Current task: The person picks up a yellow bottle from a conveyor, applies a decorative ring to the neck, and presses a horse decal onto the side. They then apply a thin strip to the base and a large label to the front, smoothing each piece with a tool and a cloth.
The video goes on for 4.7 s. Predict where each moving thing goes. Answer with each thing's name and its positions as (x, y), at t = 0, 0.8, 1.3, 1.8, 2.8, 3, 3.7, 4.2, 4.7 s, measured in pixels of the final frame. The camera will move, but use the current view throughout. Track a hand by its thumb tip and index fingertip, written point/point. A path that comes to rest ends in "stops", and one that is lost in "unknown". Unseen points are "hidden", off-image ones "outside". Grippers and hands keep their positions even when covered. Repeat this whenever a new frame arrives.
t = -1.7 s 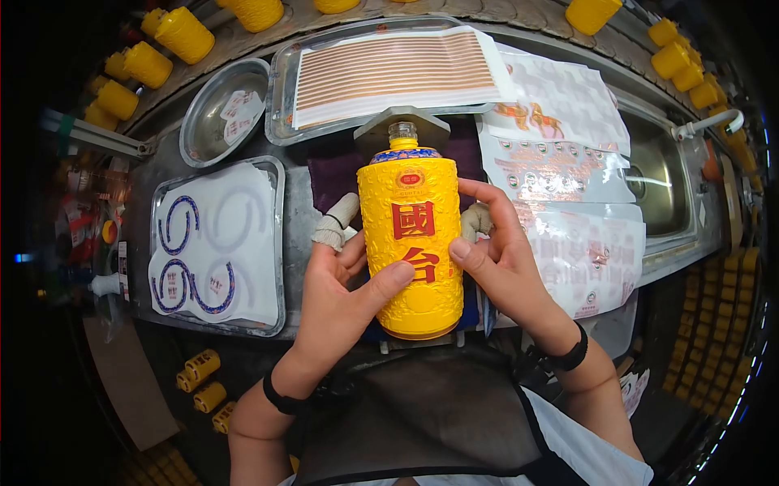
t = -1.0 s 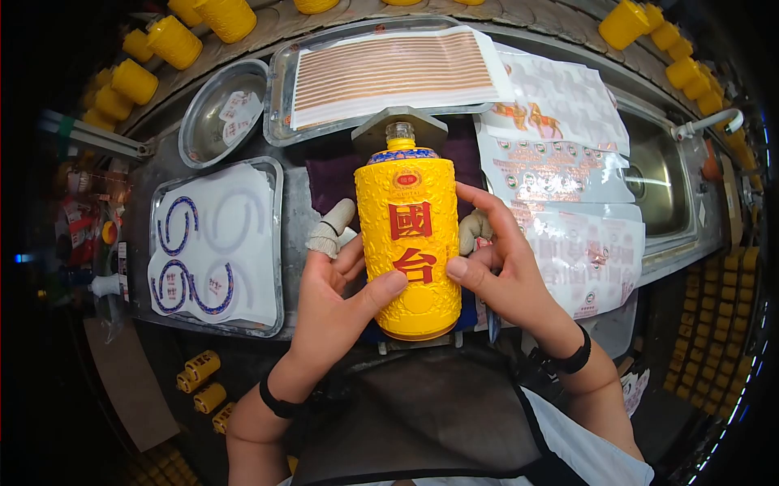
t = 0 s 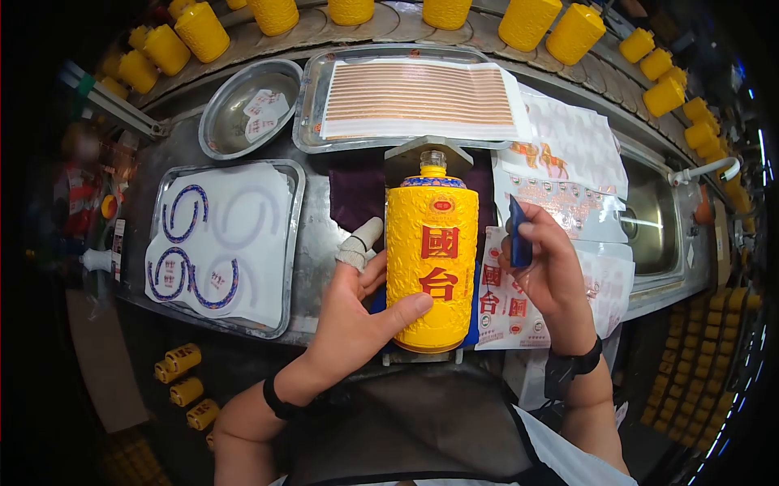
dark blue squeegee: (519, 233) (498, 158) (445, 305) (432, 327) (516, 269) (512, 284) (493, 289) stops
right hand: (522, 223)/(513, 200) (481, 168)/(496, 146) (460, 333)/(449, 327) (447, 349)/(435, 343) (514, 257)/(524, 249) (511, 272)/(523, 259) (493, 280)/(506, 263) stops

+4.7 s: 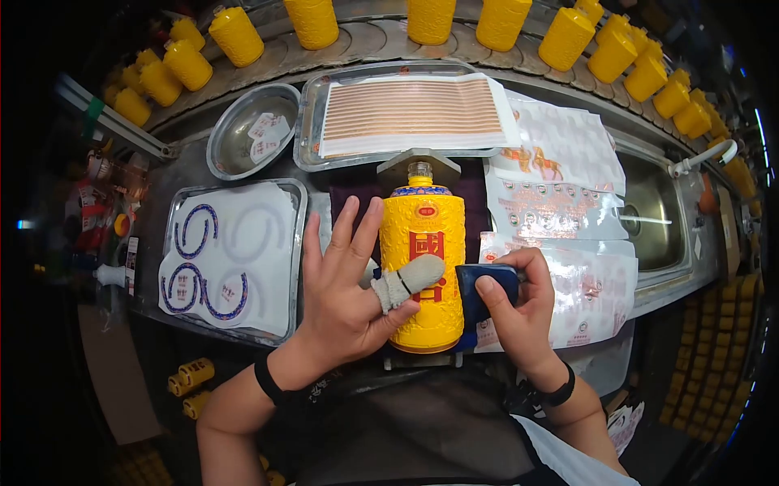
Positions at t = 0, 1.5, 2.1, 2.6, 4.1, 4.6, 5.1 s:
dark blue squeegee: (487, 290) (486, 291) (420, 238) (433, 352) (470, 240) (473, 245) (474, 250)
left hand: (415, 301)/(422, 266) (423, 241)/(423, 208) (398, 343)/(404, 301) (373, 288)/(369, 241) (424, 215)/(401, 177) (409, 206)/(402, 177) (411, 208)/(396, 179)
right hand: (481, 280)/(498, 268) (481, 279)/(497, 267) (441, 262)/(434, 246) (447, 362)/(444, 346) (442, 205)/(467, 198) (448, 196)/(470, 203) (448, 195)/(470, 204)

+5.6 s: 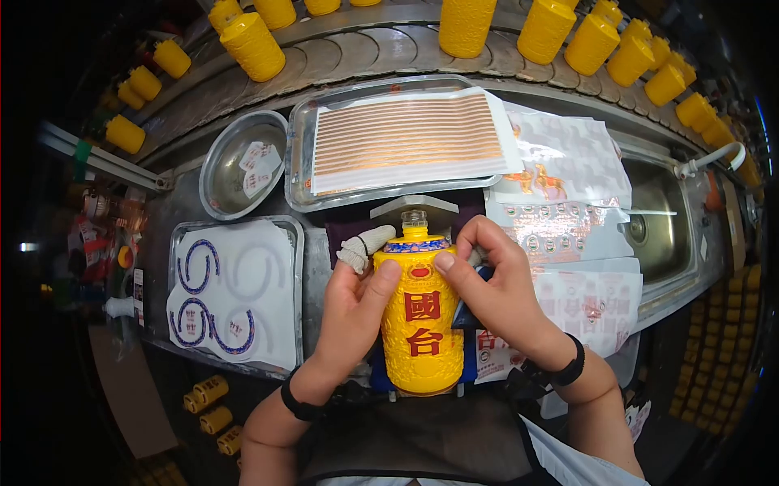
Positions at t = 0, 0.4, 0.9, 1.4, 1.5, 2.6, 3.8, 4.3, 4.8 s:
dark blue squeegee: (469, 309) (468, 303) (472, 299) (470, 314) (472, 313) (483, 310) (427, 368) (478, 339) (577, 297)
left hand: (396, 267)/(388, 231) (400, 315)/(392, 265) (404, 325)/(402, 280) (425, 310)/(420, 265) (417, 299)/(410, 254) (416, 299)/(407, 265) (370, 362)/(359, 312) (406, 352)/(375, 291) (394, 352)/(368, 291)
right hand: (437, 262)/(467, 259) (431, 272)/(468, 261) (434, 275)/(466, 260) (453, 264)/(462, 264) (448, 271)/(464, 264) (464, 249)/(469, 258) (445, 395)/(430, 392) (479, 336)/(495, 316) (582, 274)/(578, 274)

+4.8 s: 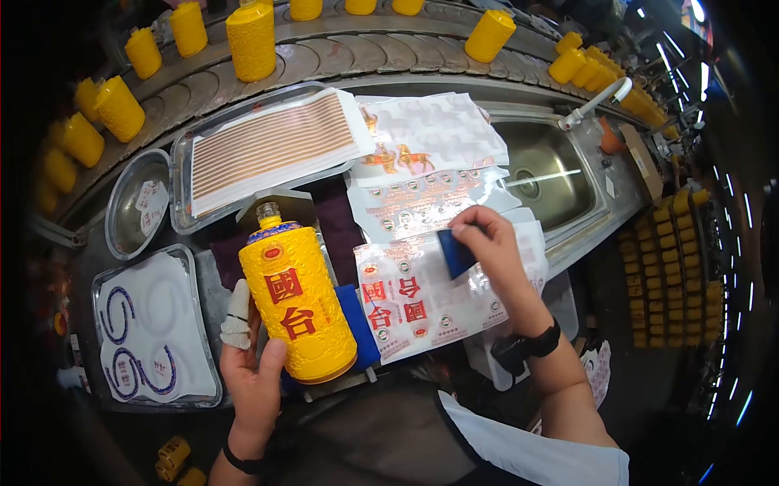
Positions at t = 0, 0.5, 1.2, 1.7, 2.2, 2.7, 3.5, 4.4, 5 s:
dark blue squeegee: (458, 252) (496, 234) (513, 219) (470, 268) (375, 359) hidden hidden hidden hidden
small clear decal with round emblem: hidden (481, 187) (509, 181) (325, 346) (314, 355) stops
left hand: (277, 341)/(243, 287) (267, 336)/(242, 287) (262, 339)/(239, 291) (259, 398)/(228, 313) (298, 371)/(261, 321) (286, 367)/(242, 316) (302, 371)/(256, 315) stops
right hand: (455, 228)/(453, 229) (495, 205)/(485, 191) (515, 192)/(520, 192) (349, 352)/(356, 345) (339, 364)/(352, 361) (348, 352)/(353, 331) (333, 362)/(351, 332) stops

